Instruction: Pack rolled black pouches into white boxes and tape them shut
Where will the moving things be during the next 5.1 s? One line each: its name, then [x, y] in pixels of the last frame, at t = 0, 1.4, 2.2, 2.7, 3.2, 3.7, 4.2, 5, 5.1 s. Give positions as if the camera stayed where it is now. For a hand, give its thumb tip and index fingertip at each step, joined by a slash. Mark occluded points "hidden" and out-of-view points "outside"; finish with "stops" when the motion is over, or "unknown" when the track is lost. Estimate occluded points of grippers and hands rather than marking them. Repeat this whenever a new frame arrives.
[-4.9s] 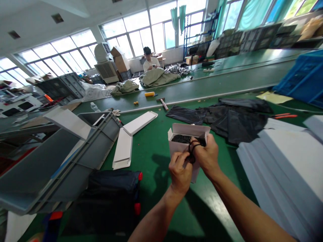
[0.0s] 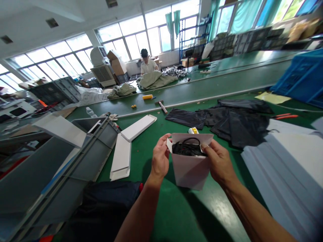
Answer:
white cardboard box: [191, 165] [193, 163] [192, 162] [192, 161] [191, 160] [189, 159] [189, 155] [188, 144] [189, 143]
left hand: [166, 140]/[169, 135] [195, 148]/[180, 141] [174, 150]/[177, 136] [174, 146]/[178, 134] [175, 143]/[179, 138] [174, 146]/[178, 142] [184, 147]/[179, 139] [181, 140]/[179, 138] [181, 141]/[179, 138]
right hand: [202, 144]/[196, 138] [205, 141]/[200, 142] [201, 143]/[200, 141] [199, 144]/[200, 140] [197, 146]/[199, 140] [199, 147]/[198, 142] [198, 145]/[196, 140] [198, 137]/[192, 136] [199, 138]/[193, 137]

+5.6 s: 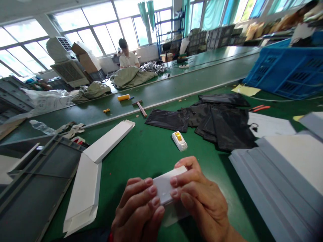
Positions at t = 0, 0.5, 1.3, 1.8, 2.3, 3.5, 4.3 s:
white cardboard box: [172, 198] [173, 201] [169, 212] [166, 204] [162, 222] outside outside
small piece of clear tape: hidden hidden hidden hidden hidden outside [163, 238]
left hand: [155, 204]/[159, 205] [158, 215]/[157, 216] [156, 219]/[159, 218] [151, 208]/[155, 208] [152, 207]/[153, 214] outside [157, 240]/[164, 211]
right hand: [183, 197]/[171, 202] [187, 132]/[185, 138] [183, 139]/[182, 141] [181, 146]/[182, 150] [180, 150]/[184, 154] outside outside

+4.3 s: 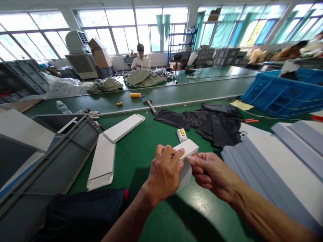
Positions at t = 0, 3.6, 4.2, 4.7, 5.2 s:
black pouch with colored slats: [85, 211] [85, 211] [101, 215] [176, 189] [174, 192]
left hand: [181, 162]/[185, 151] [118, 174]/[111, 163] [81, 195]/[66, 199] [141, 197]/[131, 187] unknown
right hand: [188, 156]/[198, 168] [166, 197]/[166, 196] [122, 192]/[126, 199] [195, 175]/[199, 178] [194, 175]/[193, 176]

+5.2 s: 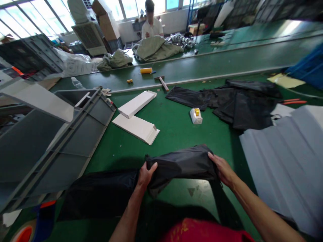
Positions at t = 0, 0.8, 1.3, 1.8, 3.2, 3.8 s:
black pouch with colored slats: [182, 166] [170, 167] [183, 163] [176, 164] [171, 168] [170, 172]
right hand: [205, 154]/[203, 155] [186, 185]/[189, 158] [199, 176]/[198, 162] [201, 168]/[204, 157] [195, 160]/[200, 160] [197, 163]/[201, 167]

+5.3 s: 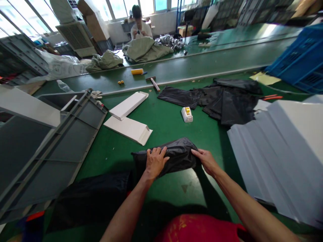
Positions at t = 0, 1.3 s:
left hand: [168, 157]/[167, 148] [139, 158]/[139, 161]
right hand: [191, 150]/[190, 153] [187, 150]/[183, 146]

